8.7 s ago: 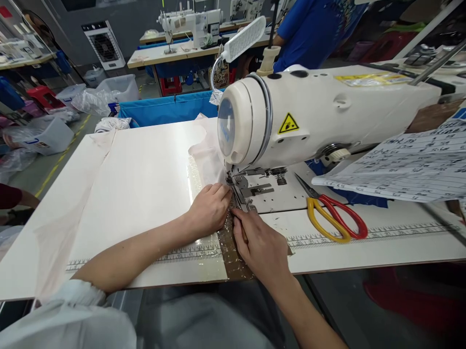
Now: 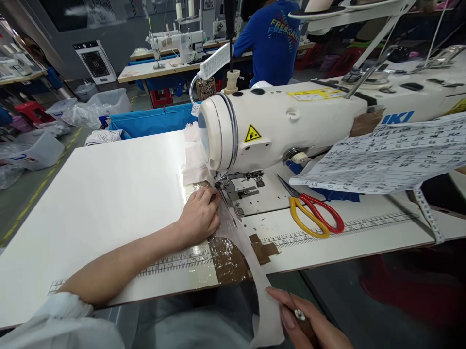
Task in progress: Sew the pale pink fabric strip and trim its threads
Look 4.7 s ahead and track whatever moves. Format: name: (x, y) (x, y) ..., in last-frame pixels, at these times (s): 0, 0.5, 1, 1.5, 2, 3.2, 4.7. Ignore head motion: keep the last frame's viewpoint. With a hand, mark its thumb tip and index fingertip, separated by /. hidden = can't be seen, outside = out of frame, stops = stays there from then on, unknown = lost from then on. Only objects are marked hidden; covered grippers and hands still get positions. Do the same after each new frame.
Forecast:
wooden-handled awl: hidden (250, 293) (238, 215) (235, 214) (234, 213) (250, 237) hidden
pale pink fabric piece: (233, 228) (224, 224) (223, 217) (222, 216) (221, 216) (232, 223) (243, 250)
left hand: (218, 211)/(221, 199) (217, 192)/(216, 194) (222, 191)/(218, 195) (221, 191)/(216, 194) (219, 190)/(216, 193) (218, 197)/(223, 198) (215, 209)/(223, 199)

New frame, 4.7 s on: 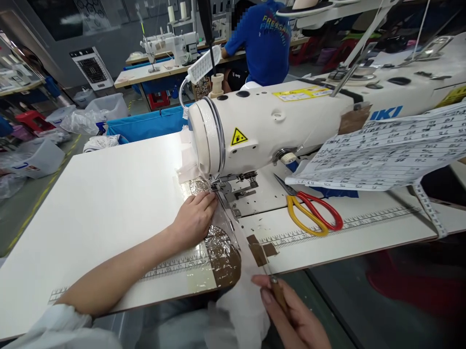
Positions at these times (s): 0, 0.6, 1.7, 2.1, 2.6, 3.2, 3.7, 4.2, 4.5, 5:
wooden-handled awl: hidden (260, 255) (244, 234) (240, 230) (236, 237) (240, 227) (231, 214) (229, 213) stops
pale pink fabric piece: (240, 252) (240, 253) (225, 248) (222, 245) (217, 239) (214, 230) stops
left hand: (211, 212)/(219, 201) (210, 205)/(219, 203) (209, 207)/(217, 200) (210, 208)/(215, 198) (212, 206)/(212, 199) (207, 192)/(212, 195) (208, 192)/(213, 195) stops

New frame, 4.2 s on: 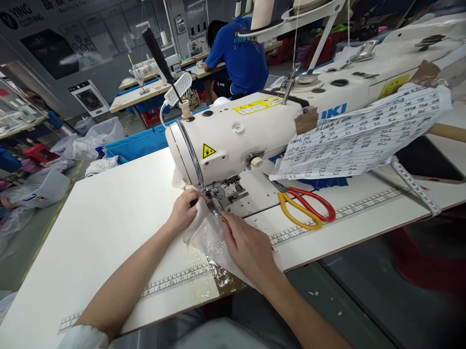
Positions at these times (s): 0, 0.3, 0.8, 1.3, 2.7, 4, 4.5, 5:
wooden-handled awl: (223, 219) (223, 218) (221, 217) (224, 220) (256, 266) (237, 247) (227, 234) (227, 239)
pale pink fabric piece: (210, 236) (210, 235) (211, 235) (209, 233) (225, 257) (226, 247) (218, 244) (218, 238)
left hand: (203, 201)/(207, 203) (202, 201)/(205, 202) (205, 202)/(206, 201) (201, 201)/(202, 203) (208, 221)/(214, 206) (216, 234)/(219, 214) (208, 221)/(212, 205) (215, 226)/(217, 211)
right hand: (227, 222)/(220, 213) (227, 223)/(219, 213) (227, 223)/(220, 213) (227, 222)/(221, 213) (263, 271)/(250, 258) (247, 251)/(234, 243) (235, 238)/(226, 231) (236, 242)/(226, 236)

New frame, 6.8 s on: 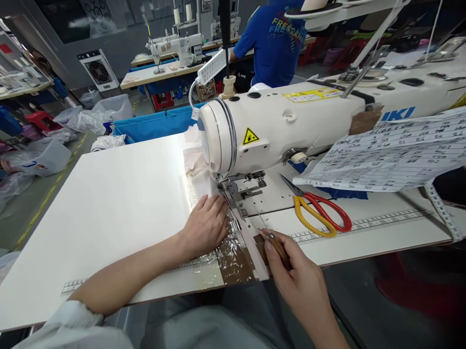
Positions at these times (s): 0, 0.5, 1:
wooden-handled awl: (275, 243) (242, 241) (225, 222)
pale pink fabric piece: (205, 186) (199, 172) (199, 171)
left hand: (229, 221)/(229, 202) (221, 210)/(222, 197) (218, 208)/(223, 198)
right hand: (267, 243)/(262, 231) (236, 235)/(229, 227) (228, 223)/(222, 216)

